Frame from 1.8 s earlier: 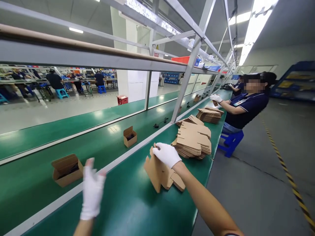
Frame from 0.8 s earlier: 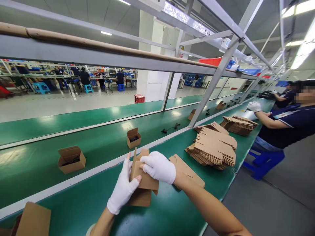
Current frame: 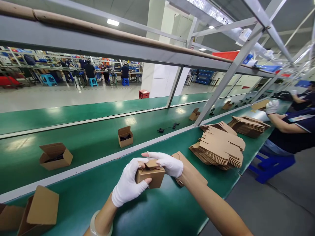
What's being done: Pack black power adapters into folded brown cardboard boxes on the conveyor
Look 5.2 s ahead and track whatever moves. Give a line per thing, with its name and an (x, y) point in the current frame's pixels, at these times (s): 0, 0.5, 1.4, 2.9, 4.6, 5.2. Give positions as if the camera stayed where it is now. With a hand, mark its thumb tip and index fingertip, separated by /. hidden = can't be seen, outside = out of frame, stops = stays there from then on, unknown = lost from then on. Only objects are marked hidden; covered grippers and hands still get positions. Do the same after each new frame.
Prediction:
brown cardboard box: (151, 174) (153, 176) (159, 171) (17, 169) stops
brown cardboard box: (191, 171) (191, 171) (191, 171) (191, 171) hidden (150, 164)
black power adapter: (160, 130) (160, 130) (146, 134) (152, 162) (11, 172) (11, 172)
left hand: (148, 179)/(144, 170) (150, 178)/(147, 168) (147, 134)/(145, 132) (144, 163)/(144, 152) (120, 142)/(113, 134) (146, 160)/(144, 149)
right hand: (154, 165)/(143, 154) (152, 162)/(151, 163) (159, 180)/(156, 180) (155, 160)/(155, 162) unknown

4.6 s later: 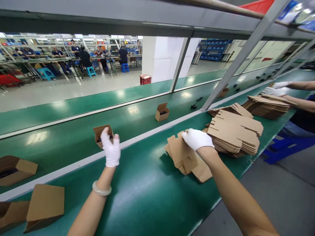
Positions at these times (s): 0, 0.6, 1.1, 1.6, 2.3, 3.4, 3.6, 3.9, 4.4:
brown cardboard box: hidden (149, 159) (143, 169) (148, 161) (151, 174) (148, 158) (148, 161) (152, 173) (151, 172)
black power adapter: (193, 107) (193, 107) (193, 107) (193, 107) (193, 107) (193, 107) (193, 107) (193, 107) (141, 114)
left hand: (117, 135)/(109, 128) (145, 155)/(143, 142) (142, 158)/(136, 140) (146, 169)/(141, 161) (149, 177)/(146, 166) (123, 144)/(118, 133) (138, 134)/(135, 129) (157, 126)/(152, 122) (144, 114)/(143, 112)

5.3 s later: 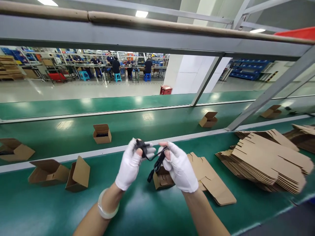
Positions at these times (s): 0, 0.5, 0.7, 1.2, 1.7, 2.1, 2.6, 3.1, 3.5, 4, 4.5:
brown cardboard box: (163, 178) (163, 178) (166, 177) (164, 176) (163, 182) (162, 178) (161, 179) (131, 134) (85, 136) stops
brown cardboard box: (209, 178) (209, 178) (209, 178) (209, 178) (209, 178) (209, 178) (209, 178) (200, 175) (192, 167) (165, 159) (156, 162)
black power adapter: (142, 147) (174, 167) (179, 170) (167, 185) (162, 184) (160, 180) (161, 182) (133, 134) (87, 136) stops
left hand: (140, 146)/(141, 140) (162, 170)/(159, 153) (160, 176)/(154, 157) (156, 181)/(156, 165) (153, 178)/(155, 165) (152, 174)/(155, 168) (153, 176)/(153, 168) (124, 132)/(124, 131) (134, 139)/(127, 130) (160, 165)/(155, 148) (156, 165)/(151, 149)
right hand: (163, 151)/(159, 146) (175, 160)/(177, 162) (180, 168)/(181, 170) (165, 185)/(163, 185) (162, 194)/(158, 183) (167, 184)/(165, 188) (161, 189)/(159, 190) (192, 155)/(197, 157) (188, 147)/(189, 150) (177, 143)/(171, 147) (154, 157)/(160, 156)

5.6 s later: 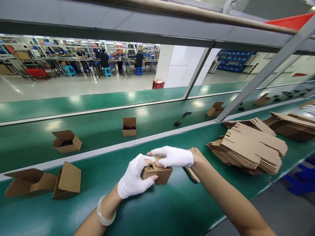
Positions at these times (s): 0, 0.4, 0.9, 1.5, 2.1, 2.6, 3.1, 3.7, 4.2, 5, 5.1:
brown cardboard box: (157, 171) (161, 175) (168, 176) (174, 148) (166, 146) (171, 147) (171, 147) (170, 153) (174, 156) (173, 152) (173, 151)
black power adapter: (177, 123) (177, 123) (177, 123) (177, 123) (151, 125) (141, 113) (149, 148) (178, 141) (175, 147) (166, 148) (169, 147)
left hand: (154, 175)/(152, 163) (157, 177)/(157, 163) (162, 178)/(164, 164) (161, 166)/(157, 141) (154, 129)/(151, 127) (134, 112)/(137, 111) (142, 144)/(141, 142) (162, 149)/(158, 138) (162, 154)/(167, 146) (163, 153)/(164, 147) (163, 150)/(164, 148)
right hand: (157, 163)/(148, 156) (156, 166)/(154, 164) (164, 167)/(159, 165) (173, 153)/(171, 157) (162, 156)/(160, 156) (130, 164)/(132, 148) (153, 147)/(149, 141) (175, 141)/(172, 141) (170, 155)/(169, 154) (166, 157)/(163, 155) (164, 155)/(160, 152)

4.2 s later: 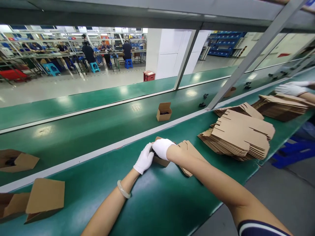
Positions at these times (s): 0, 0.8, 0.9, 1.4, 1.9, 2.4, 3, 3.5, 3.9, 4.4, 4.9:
brown cardboard box: (160, 156) (160, 151) (158, 152) (103, 129) (23, 156) stops
brown cardboard box: (190, 157) (190, 157) (190, 157) (192, 161) (175, 153) (137, 155) (138, 173) (139, 168) (141, 175) (132, 146) (161, 150)
black power adapter: (155, 151) (150, 149) (150, 149) (103, 130) outside stops
left hand: (152, 152)/(156, 143) (153, 151)/(154, 144) (153, 148)/(154, 145) (100, 125)/(99, 124) (122, 136)/(113, 125) (137, 153)/(136, 138) (144, 163)/(139, 140) (147, 170)/(141, 162) (147, 172)/(143, 161) (137, 147)/(127, 133) (149, 129)/(144, 121)
right hand: (159, 153)/(158, 151) (156, 154)/(153, 153) (154, 153)/(149, 150) (185, 143)/(190, 147) (175, 131)/(175, 132) (155, 135)/(148, 135) (138, 154)/(143, 156) (149, 153)/(139, 142) (146, 161)/(144, 160) (157, 146)/(150, 146) (161, 159)/(158, 160)

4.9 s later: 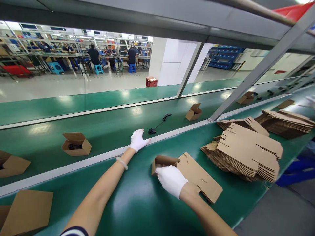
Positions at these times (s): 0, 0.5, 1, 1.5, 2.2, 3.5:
brown cardboard box: (164, 166) (165, 165) (170, 189) (170, 189) (165, 169) (165, 166)
black power adapter: (152, 131) (140, 125) hidden hidden (164, 168) (157, 170)
left hand: (150, 138)/(145, 129) (143, 124)/(140, 121) (107, 136)/(117, 123) (133, 171)/(135, 158) (157, 163)/(159, 149) (155, 160)/(156, 154)
right hand: (162, 173)/(158, 174) (159, 169)/(160, 171) (112, 190)/(110, 185) (138, 169)/(136, 158) (166, 158)/(166, 161) (153, 174)/(154, 166)

